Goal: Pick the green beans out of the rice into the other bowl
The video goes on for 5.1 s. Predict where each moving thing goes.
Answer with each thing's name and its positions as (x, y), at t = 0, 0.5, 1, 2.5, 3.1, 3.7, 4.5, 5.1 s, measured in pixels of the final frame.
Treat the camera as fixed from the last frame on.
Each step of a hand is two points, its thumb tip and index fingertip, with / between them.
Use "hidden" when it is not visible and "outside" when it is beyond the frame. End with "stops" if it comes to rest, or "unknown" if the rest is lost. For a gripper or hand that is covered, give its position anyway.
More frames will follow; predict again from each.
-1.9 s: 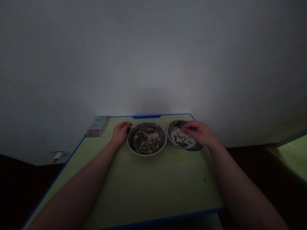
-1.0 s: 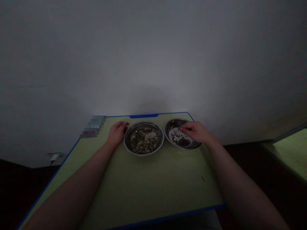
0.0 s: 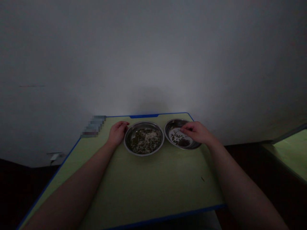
right hand: (181, 130)/(181, 134) (150, 131)/(148, 129) (137, 137)/(135, 139) (179, 127)/(179, 129) (181, 127)/(179, 129) (181, 128)/(179, 129) (138, 139)/(136, 139) (136, 137)/(137, 137)

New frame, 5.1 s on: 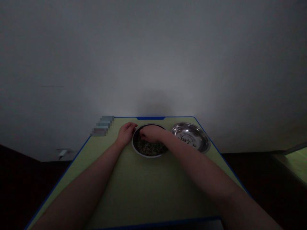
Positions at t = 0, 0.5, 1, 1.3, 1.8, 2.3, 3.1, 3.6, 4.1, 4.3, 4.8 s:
pinch of green beans: hidden (142, 134) (156, 131) (171, 128) (189, 129) (187, 132) hidden hidden hidden hidden hidden
pinch of green beans: hidden hidden hidden hidden hidden hidden hidden hidden hidden (141, 136) (158, 129)
right hand: (143, 138)/(143, 138) (141, 136)/(144, 136) (156, 132)/(157, 133) (171, 128)/(173, 131) (188, 129)/(188, 132) (186, 132)/(187, 135) (178, 126)/(179, 129) (144, 138)/(143, 138) (142, 137)/(143, 137) (141, 137)/(142, 136) (158, 131)/(157, 131)

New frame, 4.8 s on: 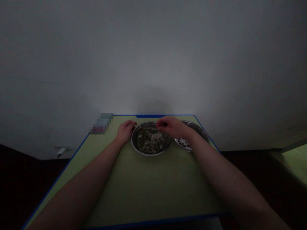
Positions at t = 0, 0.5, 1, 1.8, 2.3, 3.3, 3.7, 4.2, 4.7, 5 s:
pinch of green beans: (157, 127) (162, 129) (188, 130) (189, 134) (191, 130) hidden hidden hidden hidden hidden
right hand: (157, 129)/(156, 129) (163, 130)/(161, 131) (187, 131)/(187, 133) (189, 134)/(188, 137) (192, 128)/(194, 132) (186, 134)/(187, 137) (160, 132)/(159, 132) (143, 135)/(139, 137) (142, 138)/(141, 139) (142, 137)/(142, 138)

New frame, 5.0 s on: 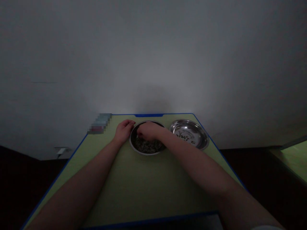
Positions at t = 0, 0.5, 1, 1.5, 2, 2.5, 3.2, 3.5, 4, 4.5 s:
pinch of green beans: hidden (139, 134) (162, 126) (192, 125) (188, 128) (187, 132) hidden hidden hidden hidden
right hand: (141, 136)/(141, 137) (142, 138)/(141, 137) (164, 127)/(163, 129) (193, 123)/(193, 128) (189, 127)/(188, 130) (186, 133)/(187, 133) (186, 134)/(184, 132) (176, 131)/(174, 130) (142, 138)/(138, 138) (141, 138)/(139, 138)

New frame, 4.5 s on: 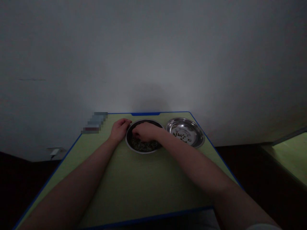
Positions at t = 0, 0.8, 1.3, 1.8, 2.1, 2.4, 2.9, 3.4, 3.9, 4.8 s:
pinch of green beans: hidden hidden hidden (148, 124) (180, 120) (187, 124) (186, 126) (180, 131) (181, 127) hidden
right hand: (138, 137)/(136, 137) (140, 134)/(140, 134) (138, 137)/(138, 137) (148, 126)/(150, 129) (179, 120)/(183, 127) (192, 122)/(190, 126) (186, 126)/(186, 128) (181, 132)/(181, 135) (181, 128)/(185, 133) (182, 133)/(179, 132)

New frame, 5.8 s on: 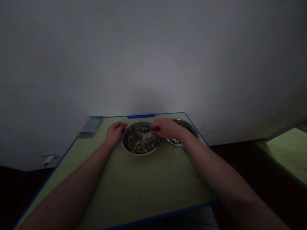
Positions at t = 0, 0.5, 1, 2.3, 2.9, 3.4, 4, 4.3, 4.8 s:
pinch of green beans: hidden hidden hidden (150, 131) (153, 130) (147, 131) (152, 130) (174, 127) (177, 128)
right hand: (153, 133)/(151, 132) (138, 135)/(134, 136) (138, 136)/(136, 137) (152, 133)/(149, 133) (156, 130)/(152, 129) (152, 133)/(146, 131) (158, 129)/(153, 129) (176, 128)/(173, 128) (181, 129)/(176, 128)

